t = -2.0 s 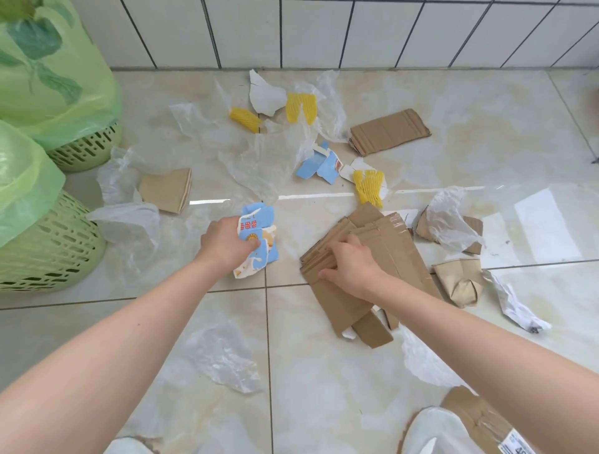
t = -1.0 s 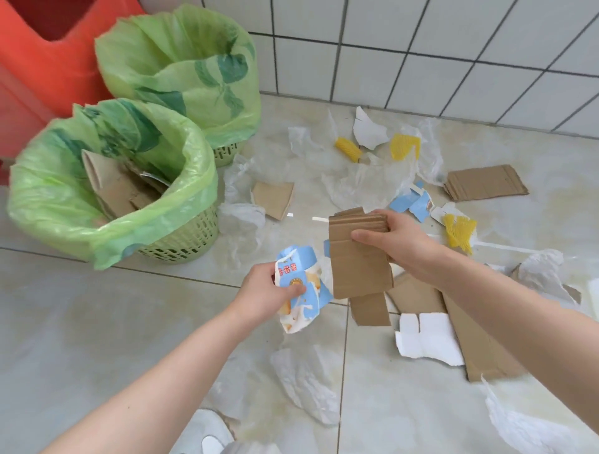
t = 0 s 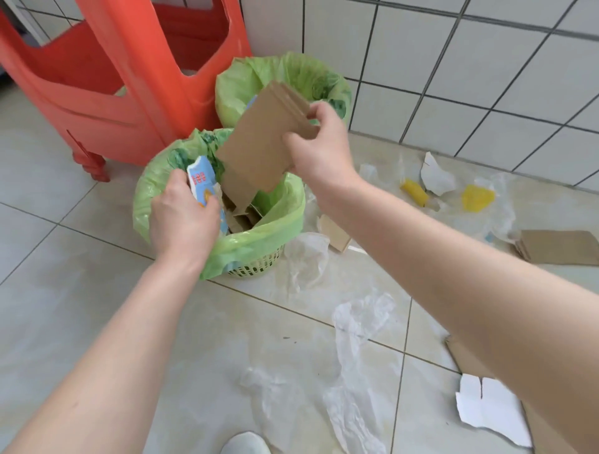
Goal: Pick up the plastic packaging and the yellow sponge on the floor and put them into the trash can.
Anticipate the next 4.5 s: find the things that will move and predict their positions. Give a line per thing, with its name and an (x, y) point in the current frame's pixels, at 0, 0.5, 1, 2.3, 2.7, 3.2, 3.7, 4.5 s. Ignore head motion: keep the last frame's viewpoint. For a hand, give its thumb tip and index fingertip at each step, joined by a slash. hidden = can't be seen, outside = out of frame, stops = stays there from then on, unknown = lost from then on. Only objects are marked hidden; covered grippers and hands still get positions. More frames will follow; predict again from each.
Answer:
blue printed carton pieces: (205, 185) (244, 205) hidden hidden hidden hidden hidden hidden
brown cardboard stack with flap: (262, 142) (251, 181) (273, 170) stops
left hand: (209, 192)/(193, 191) (246, 209)/(241, 222) (283, 181)/(281, 173) outside outside outside outside outside
right hand: (292, 138)/(294, 117) (275, 180)/(274, 181) (341, 190)/(335, 170) outside outside outside outside outside

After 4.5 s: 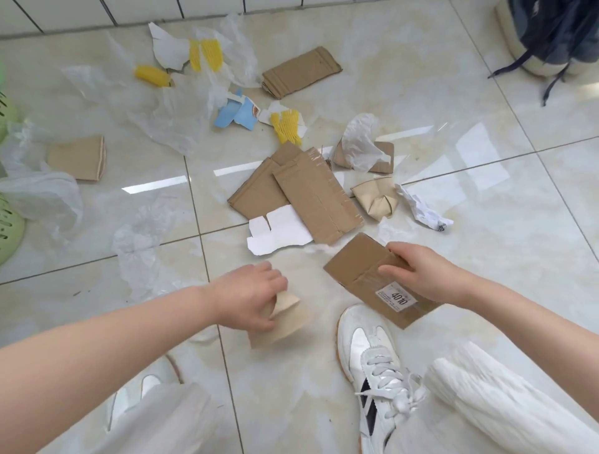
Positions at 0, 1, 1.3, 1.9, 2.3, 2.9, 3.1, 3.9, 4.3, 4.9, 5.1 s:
cardboard with 4010 label: (379, 279) (329, 219) (327, 228) (295, 199) (203, 197) outside outside outside outside outside outside
crumpled tan paper piece: (282, 318) (285, 226) (286, 231) (203, 222) (49, 209) outside outside outside outside outside outside
white notched card piece: (278, 230) (278, 230) (266, 256) (238, 211) (91, 178) outside outside outside outside outside outside
long taped cardboard sheet: (317, 196) (317, 196) (306, 175) (284, 141) (154, 127) outside outside outside outside outside outside
left hand: (278, 322)/(279, 295) (283, 221)/(271, 217) (284, 224)/(277, 217) (207, 213)/(201, 207) (56, 200)/(44, 189) outside outside outside outside outside (2, 159)/(4, 145)
right hand: (381, 266)/(399, 271) (325, 193)/(338, 187) (323, 205)/(342, 191) (299, 165)/(320, 153) (211, 168)/(211, 155) outside outside outside outside outside (129, 153)/(129, 144)

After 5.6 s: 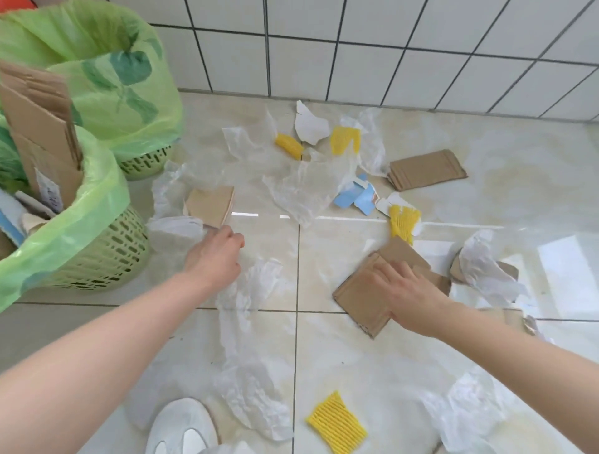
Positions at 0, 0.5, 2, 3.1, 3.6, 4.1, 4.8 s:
wide folded brown cardboard: (374, 290) (370, 288) (481, 350) (508, 340) (489, 331) (486, 275) (478, 298)
folded tan cardboard piece: (210, 206) (212, 199) (398, 298) (439, 297) (420, 266) (364, 208) (364, 217)
blue torn carton scraps: (357, 195) (357, 195) (357, 195) (357, 195) (357, 195) (357, 195) (367, 188)
left hand: (230, 258)/(239, 241) (216, 222)/(243, 187) (387, 296)/(387, 294) (430, 285)/(436, 275) (415, 267)/(415, 243) (363, 207)/(360, 208) (363, 210)/(355, 203)
right hand: (401, 320)/(372, 278) (394, 307)/(352, 280) (499, 339)/(504, 345) (498, 318)/(496, 315) (493, 317)/(490, 313) (481, 257)/(476, 250) (462, 281)/(471, 270)

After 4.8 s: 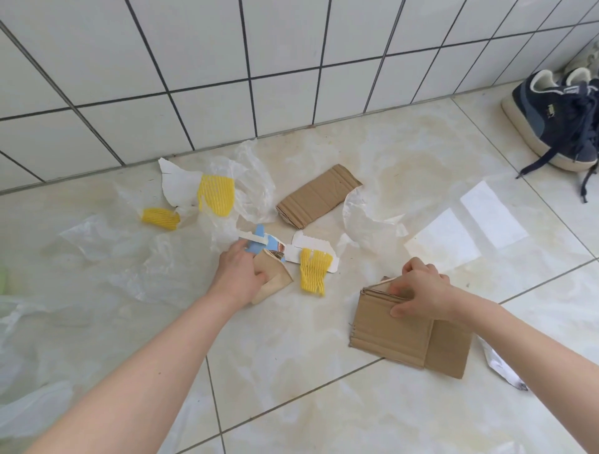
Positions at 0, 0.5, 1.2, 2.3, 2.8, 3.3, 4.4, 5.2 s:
wide folded brown cardboard: (407, 332) (401, 346) (368, 308) (72, 395) hidden hidden hidden hidden
folded tan cardboard piece: (270, 276) (271, 282) (256, 234) outside hidden outside hidden hidden
small corrugated cardboard scrap: hidden hidden (249, 205) outside hidden hidden hidden hidden
blue torn carton scraps: (263, 242) (268, 252) (248, 202) outside hidden hidden hidden hidden
left hand: (266, 270)/(256, 262) (268, 281)/(257, 273) (258, 237)/(251, 211) outside unknown
right hand: (388, 313)/(391, 301) (385, 328)/(389, 320) (363, 279)/(367, 276) (154, 315)/(165, 280) outside outside outside (323, 293)/(318, 272)

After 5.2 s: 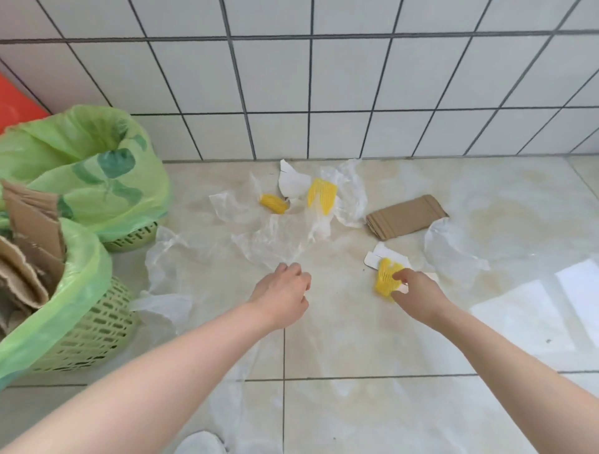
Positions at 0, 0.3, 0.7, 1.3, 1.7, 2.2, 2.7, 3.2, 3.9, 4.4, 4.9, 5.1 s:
white torn card piece: (293, 181) (293, 181) (293, 181) (293, 181) (291, 174) (291, 189) (292, 195) (332, 162) (367, 241) (364, 240) (347, 214) (329, 209)
ribbed brown cardboard strip: (406, 217) (406, 217) (406, 217) (406, 217) (407, 220) (404, 221) (406, 220) (418, 198) (414, 272) (397, 271) (380, 245) (390, 250)
white card flap: (386, 256) (386, 256) (386, 256) (386, 256) (386, 256) (386, 256) (386, 256) (386, 256) hidden hidden hidden (343, 236)
yellow foam net: (388, 278) (388, 278) (388, 278) (388, 278) (388, 278) (388, 278) (388, 278) (388, 278) (388, 278) (364, 275) (347, 260) (322, 250)
yellow foam net: (322, 195) (322, 195) (326, 210) stops
left hand: (302, 290)/(306, 281) (321, 240)/(320, 213) (319, 234)/(325, 203) (315, 197)/(306, 192) (291, 199)/(309, 178) (279, 192)/(293, 175) (276, 202)/(287, 177) (319, 164)/(316, 160) (365, 246)/(365, 243) (362, 247)/(362, 243) (346, 225)/(345, 218) (326, 221)/(326, 211)
right hand: (398, 295)/(394, 278) (382, 262)/(381, 240) (340, 225)/(331, 197) (398, 221)/(396, 203) (419, 223)/(396, 194) (430, 221)/(405, 203) (424, 217)/(413, 202) (426, 197)/(432, 195) (404, 260)/(407, 257) (394, 258)/(392, 255) (389, 242)/(383, 238) (398, 248)/(391, 243)

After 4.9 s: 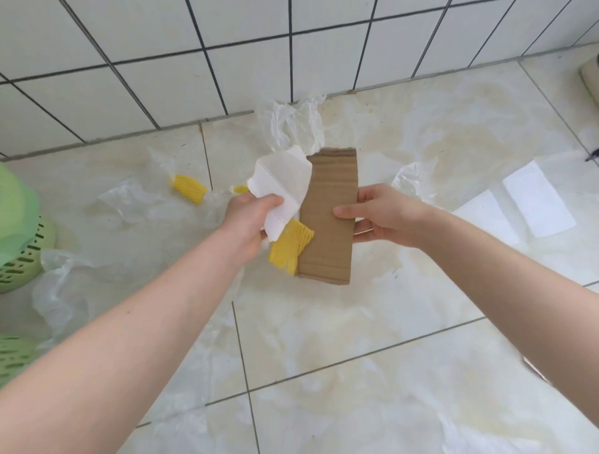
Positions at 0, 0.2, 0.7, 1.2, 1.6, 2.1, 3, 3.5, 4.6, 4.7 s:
white torn card piece: (282, 185) (255, 189) (161, 272) (75, 318) outside outside outside outside outside outside
ribbed brown cardboard strip: (328, 215) (339, 226) (292, 300) (136, 413) (148, 344) (77, 333) outside outside outside outside
white card flap: hidden (280, 217) (211, 284) (115, 306) (9, 331) outside hidden hidden hidden hidden
yellow foam net: (291, 245) (254, 246) (203, 339) (156, 401) (98, 365) stops
left hand: (282, 202)/(280, 191) (253, 206)/(251, 191) (165, 292)/(131, 267) (100, 350)/(91, 318) outside outside outside outside outside outside
right hand: (336, 215)/(329, 209) (347, 223)/(338, 218) (305, 287)/(294, 284) (165, 385)/(147, 377) (170, 323)/(158, 319) (89, 303)/(91, 302) outside outside (105, 401)/(119, 409) (161, 427)/(169, 430)

